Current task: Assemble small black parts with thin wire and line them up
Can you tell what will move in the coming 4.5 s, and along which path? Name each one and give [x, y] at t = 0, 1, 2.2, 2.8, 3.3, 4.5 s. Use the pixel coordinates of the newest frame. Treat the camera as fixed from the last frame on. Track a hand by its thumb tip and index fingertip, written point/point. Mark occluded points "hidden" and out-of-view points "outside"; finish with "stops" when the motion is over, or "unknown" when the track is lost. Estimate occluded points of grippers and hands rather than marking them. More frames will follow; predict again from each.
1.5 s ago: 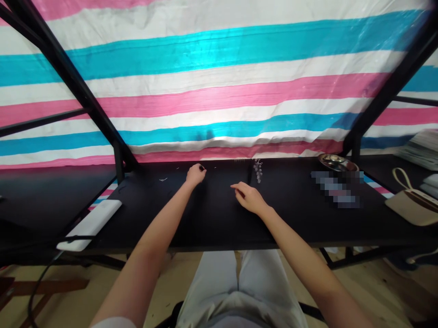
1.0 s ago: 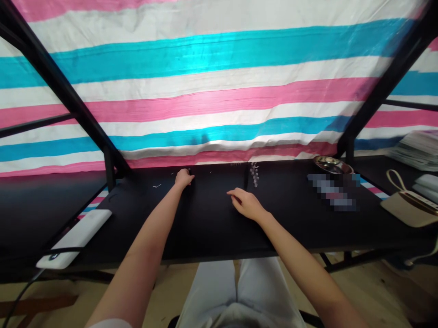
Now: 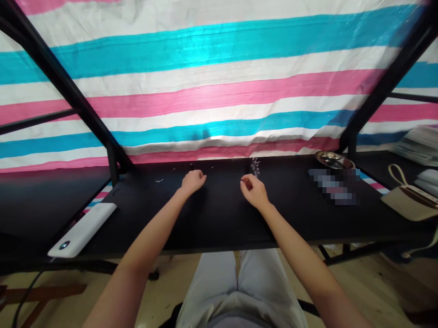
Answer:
small black tube with silver ends: hidden [259, 182] [234, 184] stops
thin black wire: hidden [242, 180] [225, 185] [226, 184] [226, 184] hidden
left hand: [205, 177]/[203, 180] [241, 184]/[241, 181] [227, 187]/[225, 185] [228, 186]/[224, 184] [227, 186]/[224, 183] [230, 188]/[226, 185]
right hand: [242, 183]/[241, 181] [254, 182]/[258, 181] [241, 188]/[236, 188] [242, 188]/[238, 188] [241, 189]/[238, 190] [239, 187]/[235, 180]

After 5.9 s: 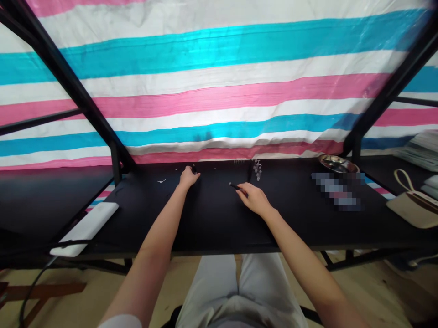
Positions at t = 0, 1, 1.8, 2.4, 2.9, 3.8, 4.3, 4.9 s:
small black tube with silver ends: [235, 186] [239, 185] [215, 179] [204, 174] stops
thin black wire: hidden hidden hidden hidden hidden [249, 174] [251, 175] [229, 171]
left hand: [200, 174]/[193, 169] [203, 178]/[201, 177] [200, 183]/[198, 185] [200, 183]/[199, 187] [200, 183]/[198, 186] [246, 183]/[249, 171] [251, 180]/[249, 176] [228, 174]/[228, 171]
right hand: [238, 191]/[236, 188] [239, 190]/[238, 187] [214, 183]/[213, 182] [204, 178]/[207, 179] [208, 181]/[209, 176] [264, 179]/[265, 174] [259, 181]/[261, 178] [257, 179]/[259, 178]

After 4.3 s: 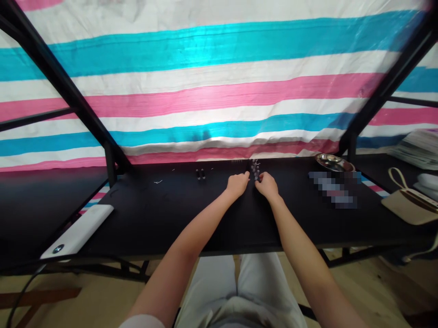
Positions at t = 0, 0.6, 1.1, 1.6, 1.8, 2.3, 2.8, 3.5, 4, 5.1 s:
small black tube with silver ends: [259, 179] [258, 178] [234, 181] [230, 182] [230, 184] [229, 182] [210, 174] stops
thin black wire: [248, 175] [227, 171] [225, 180] [224, 183] hidden hidden hidden hidden hidden hidden
left hand: [249, 180]/[247, 176] [225, 174]/[226, 171] [221, 180]/[218, 178] [225, 186]/[223, 182] [227, 189]/[226, 185] [223, 184]/[222, 181] [195, 176]/[197, 179] [198, 175]/[199, 179] [222, 183]/[222, 185] [247, 177]/[246, 176]
right hand: [257, 181]/[259, 177] [255, 178]/[257, 178] [236, 184]/[233, 181] [236, 184]/[231, 181] [234, 187]/[227, 181] [229, 186]/[227, 182] [211, 179]/[212, 180] [207, 179]/[210, 176] [258, 163]/[260, 159] [255, 172]/[257, 172]

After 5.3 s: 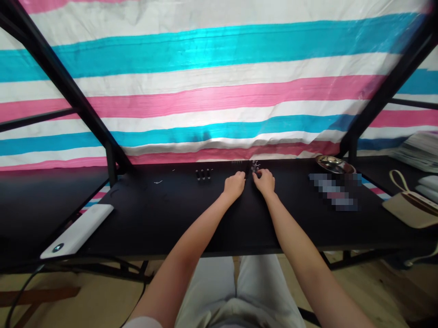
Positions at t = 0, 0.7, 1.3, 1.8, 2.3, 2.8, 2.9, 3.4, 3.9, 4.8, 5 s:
small black tube with silver ends: [257, 173] [257, 172] [236, 177] [236, 175] [236, 175] [236, 175] [237, 175] [236, 176] [235, 177] stops
thin black wire: [245, 174] [223, 178] [228, 180] [227, 178] [228, 177] [229, 178] [229, 178] [229, 180] [230, 181] hidden hidden
left hand: [245, 180]/[244, 178] [221, 180]/[220, 179] [225, 182]/[223, 181] [224, 180]/[221, 180] [224, 179]/[222, 179] [227, 180]/[223, 179] [227, 181]/[224, 180] [229, 183]/[227, 181] stops
right hand: [255, 173]/[257, 173] [255, 174]/[254, 174] [239, 181]/[233, 178] [240, 179]/[233, 176] [241, 178]/[234, 173] [242, 174]/[243, 167] [242, 174]/[244, 167] [243, 173]/[245, 169] [241, 175]/[241, 170] [239, 178]/[236, 170] [239, 179]/[236, 171]

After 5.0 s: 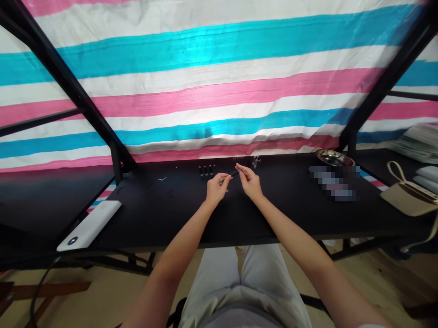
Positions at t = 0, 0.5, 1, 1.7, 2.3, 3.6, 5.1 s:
small black tube with silver ends: [235, 173] [235, 173] [233, 173] [231, 173] [228, 169] [216, 169] [215, 167]
left hand: [231, 177]/[229, 177] [231, 177]/[230, 177] [230, 177]/[228, 176] [229, 177]/[230, 182] [226, 177]/[227, 185] [218, 182]/[217, 188] [245, 175]/[247, 164]
right hand: [241, 173]/[237, 165] [239, 175]/[236, 168] [235, 178]/[234, 167] [232, 179]/[231, 176] [228, 172]/[228, 172] [216, 175]/[218, 175] [251, 175]/[254, 168]

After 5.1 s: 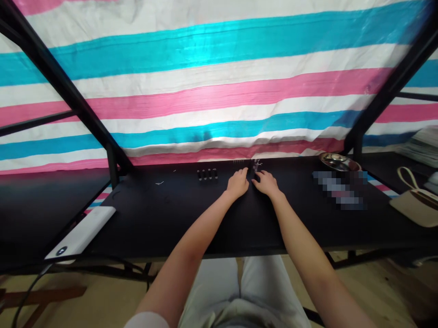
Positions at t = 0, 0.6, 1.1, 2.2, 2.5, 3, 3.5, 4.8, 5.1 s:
small black tube with silver ends: [256, 171] [256, 170] [254, 171] [230, 177] [230, 177] [229, 179] [230, 179] [228, 177] [222, 174]
thin black wire: hidden [250, 171] [241, 179] [222, 177] [223, 177] [222, 178] [223, 178] hidden hidden
left hand: [246, 180]/[248, 169] [249, 173]/[249, 170] [239, 182]/[239, 179] [221, 179]/[216, 179] [221, 178]/[216, 179] [220, 178]/[216, 178] [221, 179]/[217, 179] [223, 182]/[221, 182] [220, 186]/[221, 186]
right hand: [253, 180]/[255, 173] [250, 178]/[252, 171] [250, 180]/[252, 173] [236, 190]/[232, 184] [235, 190]/[231, 186] [235, 190]/[231, 187] [236, 185]/[230, 183] [227, 181]/[228, 183] [222, 177]/[223, 178]

